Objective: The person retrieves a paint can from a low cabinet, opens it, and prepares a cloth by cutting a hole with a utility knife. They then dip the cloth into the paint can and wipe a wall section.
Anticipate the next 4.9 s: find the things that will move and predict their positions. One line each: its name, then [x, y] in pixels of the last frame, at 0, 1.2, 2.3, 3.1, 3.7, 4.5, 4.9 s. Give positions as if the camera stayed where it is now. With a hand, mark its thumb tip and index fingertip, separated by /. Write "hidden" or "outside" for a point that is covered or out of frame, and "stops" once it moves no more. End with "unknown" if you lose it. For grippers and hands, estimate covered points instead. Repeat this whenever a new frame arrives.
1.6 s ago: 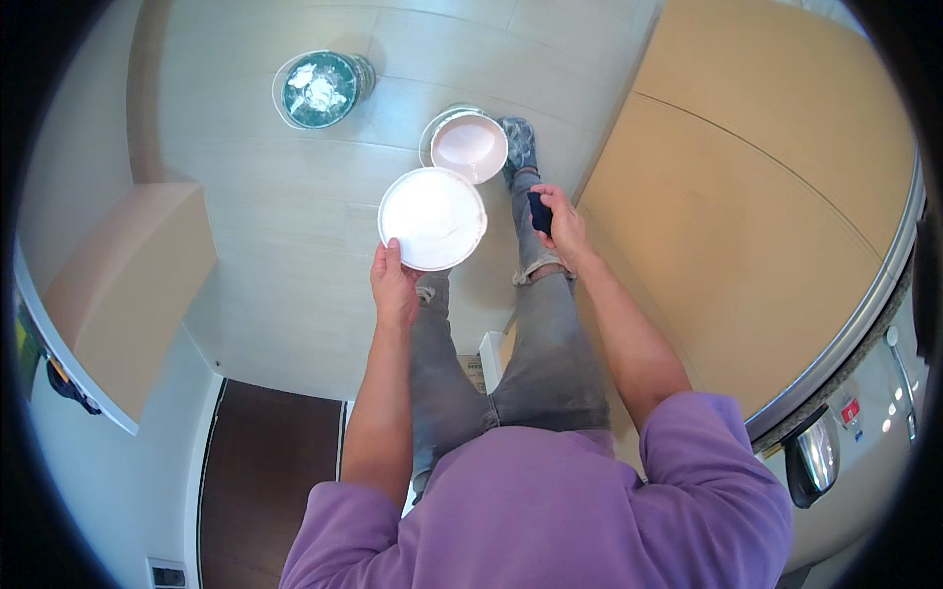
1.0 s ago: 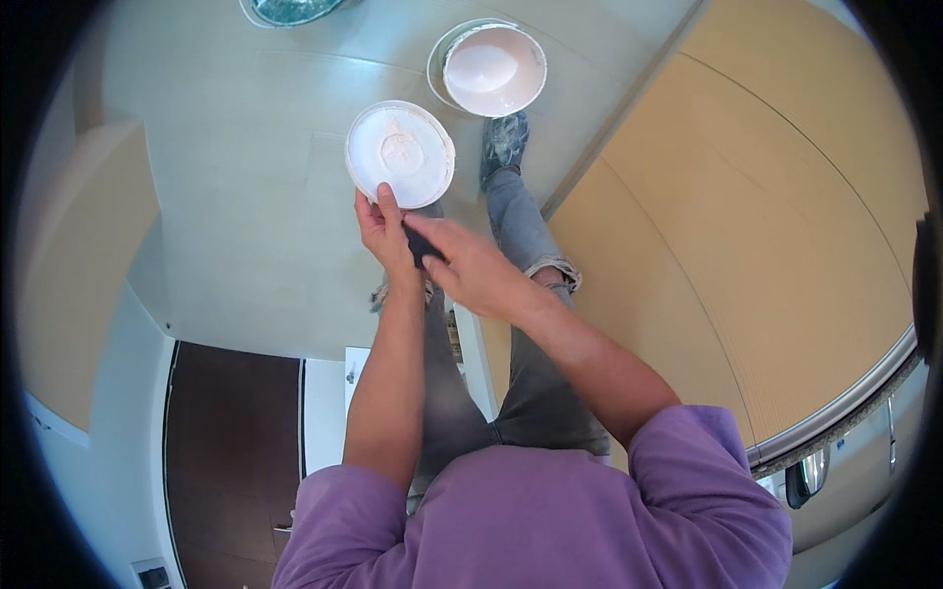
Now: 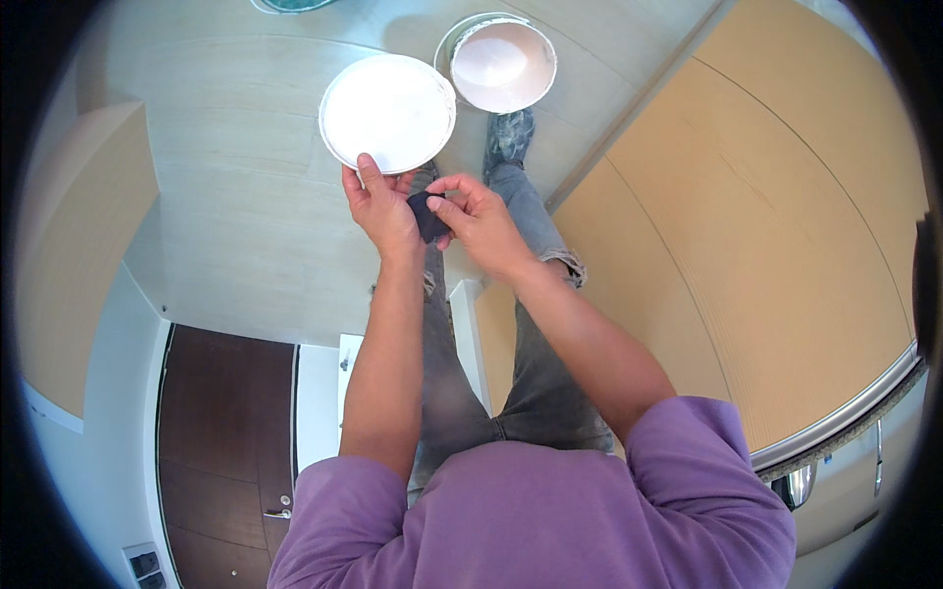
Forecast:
round white paint can lid: [387, 113] outside outside stops
dark wadded cloth: [429, 215] [469, 134] [455, 55] [463, 84] [447, 66] [467, 57] [477, 60]
left hand: [359, 160]/[356, 149] [275, 22]/[288, 13] [333, 40]/[329, 44] [453, 90]/[448, 73] [448, 80]/[437, 65] [454, 73]/[445, 58] [468, 71]/[457, 55]
right hand: [431, 206]/[421, 187] [482, 143]/[470, 112] [468, 66]/[467, 41] [475, 89]/[462, 60] [467, 75]/[463, 49] [486, 65]/[483, 41] [499, 64]/[487, 45]

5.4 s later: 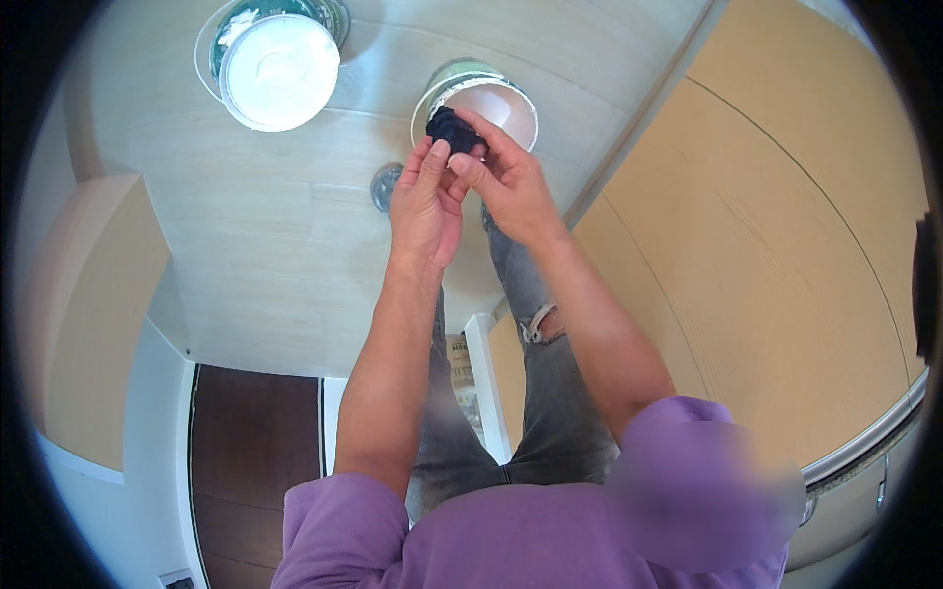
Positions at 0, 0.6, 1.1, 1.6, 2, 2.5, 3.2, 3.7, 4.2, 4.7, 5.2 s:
round white paint can lid: [278, 72] [278, 72] [278, 83] [268, 116] [179, 561] hidden hidden [325, 396] [382, 280] [382, 284] [388, 222]
dark wadded cloth: [452, 131] [467, 149] [471, 99] [502, 136] [297, 390] hidden hidden [578, 180] [477, 91] [477, 104] [496, 176]
left hand: [445, 147]/[441, 137] [444, 154]/[445, 142] [274, 121]/[286, 115] [260, 169]/[266, 150] [225, 350]/[218, 290] unknown
right hand: [464, 150]/[459, 120] [472, 159]/[472, 131] [470, 109]/[467, 94] [504, 142]/[502, 118] [390, 418]/[292, 390] unknown

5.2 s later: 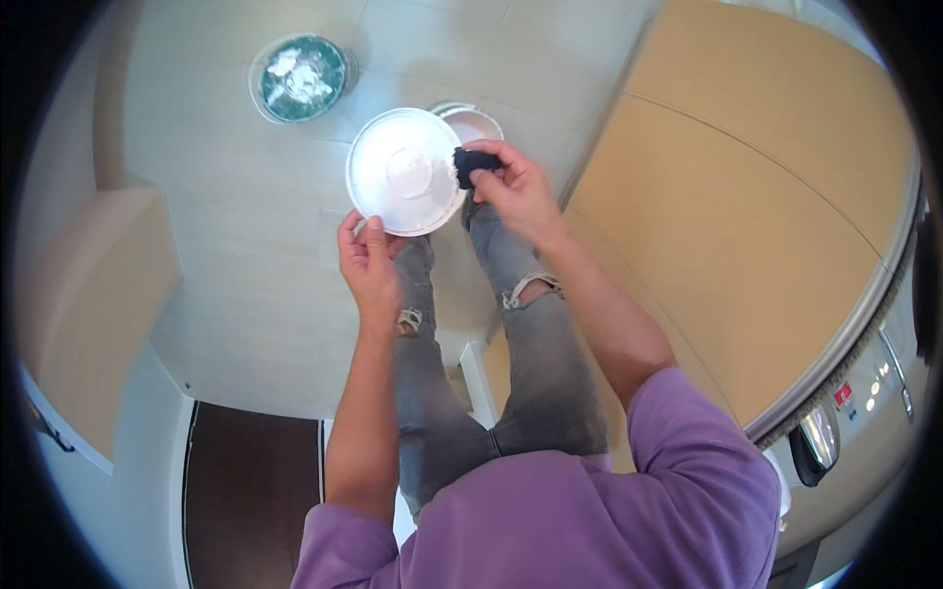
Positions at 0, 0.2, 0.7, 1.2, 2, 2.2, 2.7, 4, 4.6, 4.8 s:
dark wadded cloth: [474, 166] [446, 181] hidden hidden hidden hidden hidden hidden hidden hidden
right hand: [474, 177]/[467, 151] [463, 204]/[447, 172] unknown

